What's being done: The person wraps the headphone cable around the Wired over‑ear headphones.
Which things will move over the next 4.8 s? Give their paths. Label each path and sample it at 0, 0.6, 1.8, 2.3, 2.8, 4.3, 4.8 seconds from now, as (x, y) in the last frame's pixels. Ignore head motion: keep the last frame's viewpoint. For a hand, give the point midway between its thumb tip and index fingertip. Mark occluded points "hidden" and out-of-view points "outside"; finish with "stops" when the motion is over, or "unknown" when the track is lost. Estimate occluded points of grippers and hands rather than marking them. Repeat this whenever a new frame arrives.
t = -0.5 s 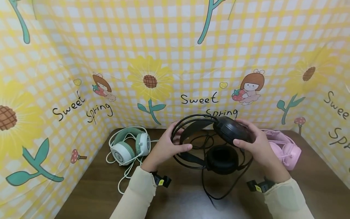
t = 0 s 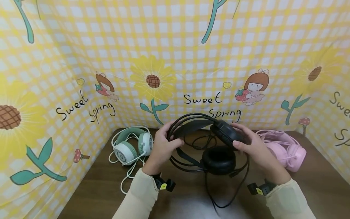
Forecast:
black over-ear headphones with cable: (208, 144) (192, 136) (183, 124) (191, 130) (200, 141) (203, 161) (204, 163)
left hand: (177, 130) (155, 120) (153, 120) (169, 122) (184, 129) (188, 141) (184, 139)
right hand: (225, 132) (220, 135) (206, 148) (213, 147) (211, 155) (219, 161) (226, 155)

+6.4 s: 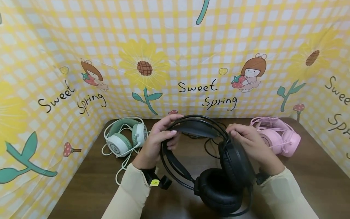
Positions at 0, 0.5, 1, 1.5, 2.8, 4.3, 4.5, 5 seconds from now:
black over-ear headphones with cable: (209, 163) (214, 156) (215, 143) (204, 131) (187, 119) (176, 130) (175, 133) (178, 142)
left hand: (174, 124) (174, 119) (171, 119) (161, 118) (144, 111) (149, 118) (152, 121) (154, 126)
right hand: (220, 133) (215, 131) (206, 137) (197, 145) (188, 161) (197, 171) (200, 168) (206, 165)

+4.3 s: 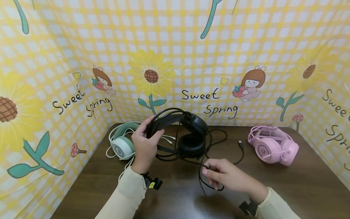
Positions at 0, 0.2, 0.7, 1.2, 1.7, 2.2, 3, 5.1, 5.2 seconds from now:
black over-ear headphones with cable: (179, 134) (179, 136) (181, 145) (183, 154) (186, 161) (189, 168) (191, 175) (212, 160) (214, 158)
left hand: (154, 122) (157, 124) (159, 129) (163, 137) (166, 143) (167, 147) (167, 150) (170, 126) (171, 125)
right hand: (198, 173) (202, 171) (207, 168) (209, 165) (212, 163) (214, 161) (216, 161) (206, 146) (203, 142)

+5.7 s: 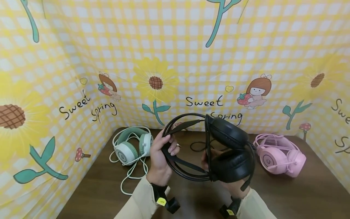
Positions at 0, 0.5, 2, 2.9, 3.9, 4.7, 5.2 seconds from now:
black over-ear headphones with cable: (209, 148) (201, 140) (189, 136) (192, 142) (197, 155) (199, 167) (201, 170)
left hand: (166, 132) (161, 132) (155, 124) (163, 128) (177, 137) (184, 147) (184, 149)
right hand: (200, 157) (195, 156) (189, 182) (202, 193) (212, 184) (223, 175) (228, 173)

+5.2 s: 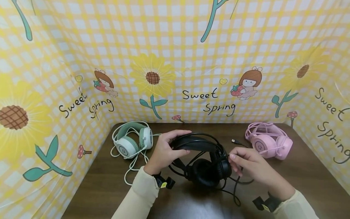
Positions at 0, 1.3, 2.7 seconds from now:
black over-ear headphones with cable: (201, 159) (201, 165) (208, 176)
left hand: (184, 141) (181, 143) (177, 148)
right hand: (225, 160) (232, 151) (227, 147)

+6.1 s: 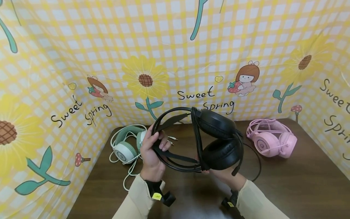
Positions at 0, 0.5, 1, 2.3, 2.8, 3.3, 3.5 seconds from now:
black over-ear headphones with cable: (197, 140) (191, 135) (186, 131) (179, 130) (176, 132) (176, 136) (177, 138)
left hand: (153, 128) (148, 126) (145, 123) (143, 123) (145, 124) (147, 128) (150, 130)
right hand: (194, 161) (191, 162) (188, 162) (187, 171) (187, 173) (189, 176) (190, 176)

